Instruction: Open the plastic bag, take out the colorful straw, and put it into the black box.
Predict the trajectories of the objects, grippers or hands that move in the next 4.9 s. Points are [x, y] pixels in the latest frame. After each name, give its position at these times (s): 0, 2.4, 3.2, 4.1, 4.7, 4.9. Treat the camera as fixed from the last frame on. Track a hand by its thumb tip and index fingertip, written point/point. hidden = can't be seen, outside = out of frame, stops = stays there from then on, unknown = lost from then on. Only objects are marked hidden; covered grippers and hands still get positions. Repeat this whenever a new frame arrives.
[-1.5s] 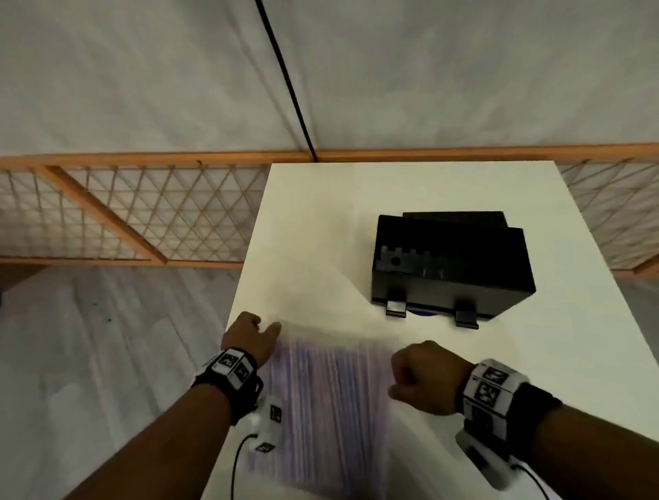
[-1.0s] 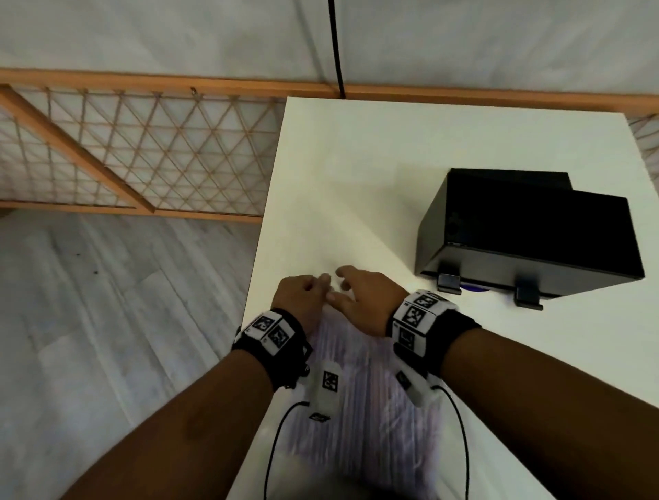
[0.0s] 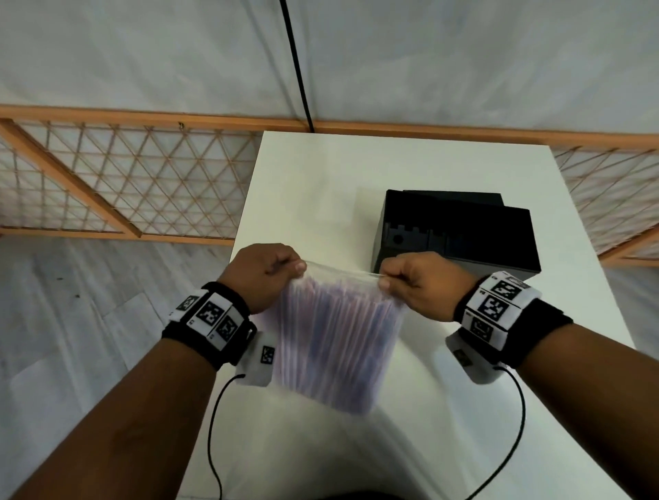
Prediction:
clear plastic bag: [335, 335] [377, 194] [448, 138] [447, 179] [446, 189] [441, 196]
bunch of pink and blue striped straws: [335, 343] [393, 204] [470, 145] [457, 185] [456, 195] [451, 200]
left hand: [304, 261]/[299, 274] [402, 193]/[431, 194] [461, 209]/[439, 164] [453, 235]/[431, 200] [442, 234]/[438, 194] [433, 232]/[426, 195]
right hand: [382, 278]/[398, 291] [376, 167]/[411, 156] [452, 208]/[447, 140] [448, 241]/[446, 182] [453, 254]/[450, 191] [447, 254]/[444, 193]

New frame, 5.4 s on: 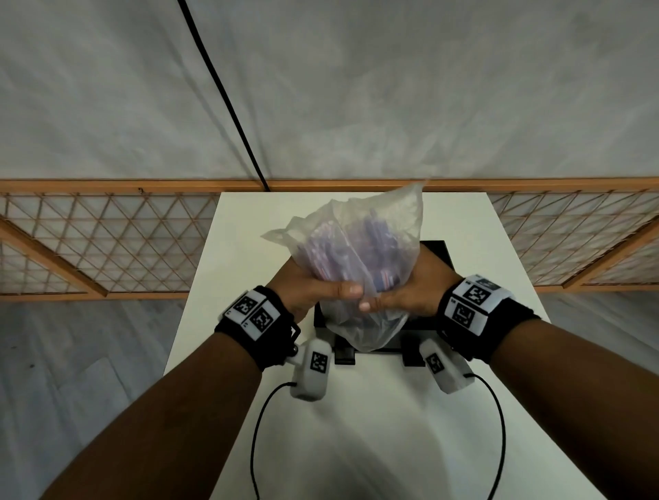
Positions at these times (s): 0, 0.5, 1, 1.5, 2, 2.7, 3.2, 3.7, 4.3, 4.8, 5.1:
clear plastic bag: [358, 260] [361, 267] [365, 259] [365, 272] [362, 254] [367, 247] [354, 207] [373, 151] [341, 180] [296, 206] [226, 242]
bunch of pink and blue striped straws: [358, 270] [353, 282] [349, 278] [356, 283] [355, 281] [358, 294] [355, 303] stops
left hand: [363, 282]/[358, 246] [330, 241]/[322, 219] [314, 212]/[321, 207] [338, 220]/[333, 197] [328, 188]/[342, 204] [321, 231]/[330, 228] [272, 187]/[299, 195] [394, 240]/[365, 179] [325, 207]/[329, 144] [293, 199]/[283, 198] [228, 244]/[215, 229]
right hand: [361, 310]/[357, 250] [375, 253]/[373, 249] [398, 219]/[400, 231] [376, 251]/[370, 228] [364, 219]/[364, 218] [374, 204]/[374, 211] [385, 156]/[377, 163] [392, 117]/[366, 121] [374, 213]/[356, 187] [359, 231]/[365, 210] [399, 294]/[409, 292]

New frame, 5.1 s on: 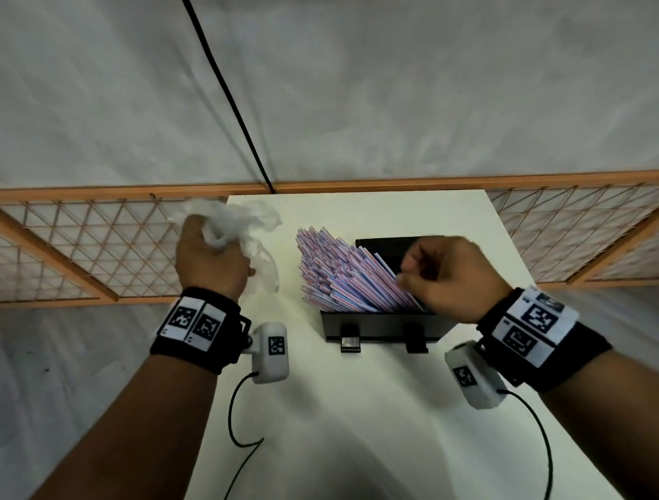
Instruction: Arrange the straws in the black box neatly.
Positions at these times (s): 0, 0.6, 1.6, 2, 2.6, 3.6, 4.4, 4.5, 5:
clear plastic bag: [239, 232] [276, 296] [279, 305] stops
bunch of pink and blue striped straws: [350, 278] [350, 278] [357, 267] [356, 270] [355, 284] [348, 283] [359, 279] stops
left hand: [239, 235]/[228, 221] [313, 321]/[301, 313] [355, 283]/[350, 310] [339, 282]/[315, 303] [350, 298]/[346, 324] [319, 276]/[287, 291] [355, 287]/[356, 308] [366, 292]/[361, 307] [352, 293]/[341, 306]
right hand: [398, 277]/[407, 275] [411, 327]/[420, 320] [384, 317]/[405, 322] [413, 324]/[409, 326] [396, 317]/[423, 304] [387, 332]/[412, 329] [371, 325]/[389, 337] [372, 327]/[387, 337] [379, 327]/[386, 320]

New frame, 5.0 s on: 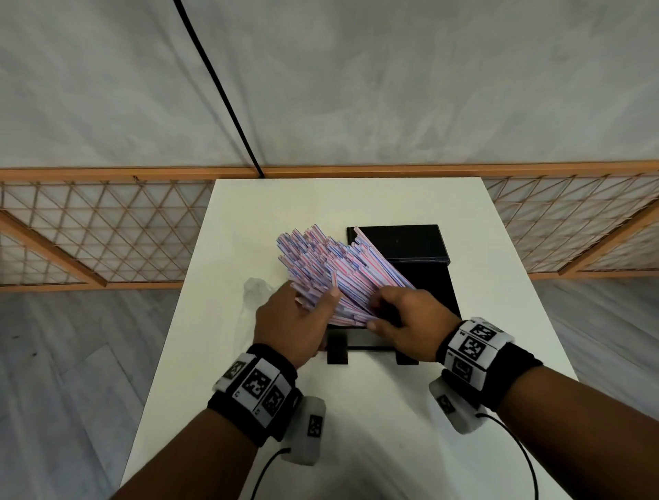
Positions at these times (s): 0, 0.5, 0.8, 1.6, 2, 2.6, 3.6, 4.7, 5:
left hand: [337, 286]/[326, 298] [324, 288]/[317, 306] [312, 287]/[313, 301] [324, 282]/[312, 279] [334, 307]/[311, 291] [343, 318]/[312, 303] [342, 318]/[313, 310] [316, 281]/[305, 319] [304, 283]/[306, 321]
right hand: [366, 321]/[373, 313] [370, 340]/[383, 334] [360, 347]/[380, 342] [344, 344]/[350, 314] [340, 341]/[365, 341] [402, 307]/[424, 294] [409, 303]/[416, 284] [368, 322]/[382, 329] [367, 322]/[384, 331]

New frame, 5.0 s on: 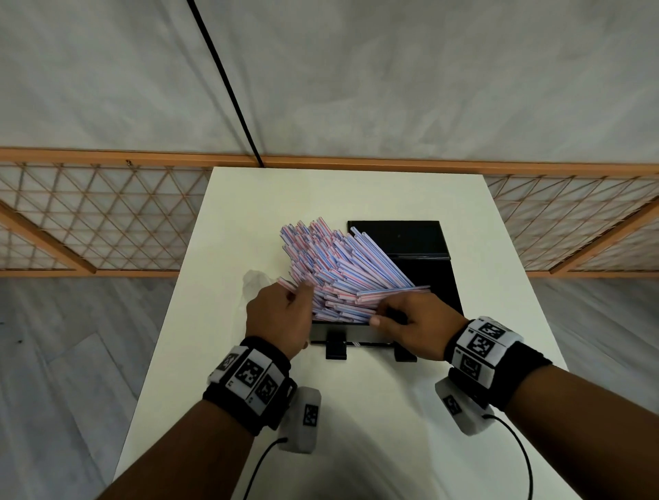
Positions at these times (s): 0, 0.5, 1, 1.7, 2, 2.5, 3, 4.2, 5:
left hand: [307, 277]/[308, 315] [315, 280]/[312, 325] [325, 281]/[347, 318] [319, 272]/[307, 290] [316, 270]/[306, 285] [323, 267]/[313, 288] [330, 293]/[307, 295] [342, 274]/[317, 265] [306, 261]/[294, 274]
right hand: [370, 318]/[387, 327] [372, 316]/[396, 328] [372, 313]/[389, 324] [356, 329]/[357, 323] [347, 334]/[359, 328] [343, 338]/[351, 325] [342, 340]/[366, 327] [342, 338]/[354, 320] [374, 335]/[386, 317]

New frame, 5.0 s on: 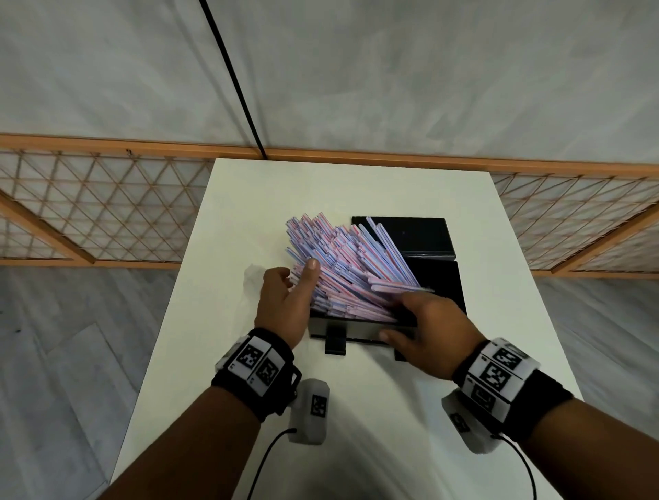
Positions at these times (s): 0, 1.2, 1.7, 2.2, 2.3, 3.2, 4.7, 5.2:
bunch of pink and blue striped straws: [347, 269] [350, 283] [351, 280] [346, 280] [347, 278] [345, 275] [339, 286] [345, 287]
open black box: [386, 307] [389, 321] stops
left hand: [313, 258]/[299, 271] [333, 286]/[321, 316] [338, 283]/[326, 320] [308, 258]/[299, 264] [308, 254]/[298, 261] [329, 268]/[305, 259] [341, 265]/[318, 262] [338, 275]/[318, 282]
right hand: [381, 336]/[393, 317] [390, 333]/[404, 325] [361, 352]/[370, 336] [342, 357]/[352, 334] [348, 359]/[352, 328] [329, 352]/[350, 337] [374, 312]/[384, 295] [386, 295]/[422, 294]

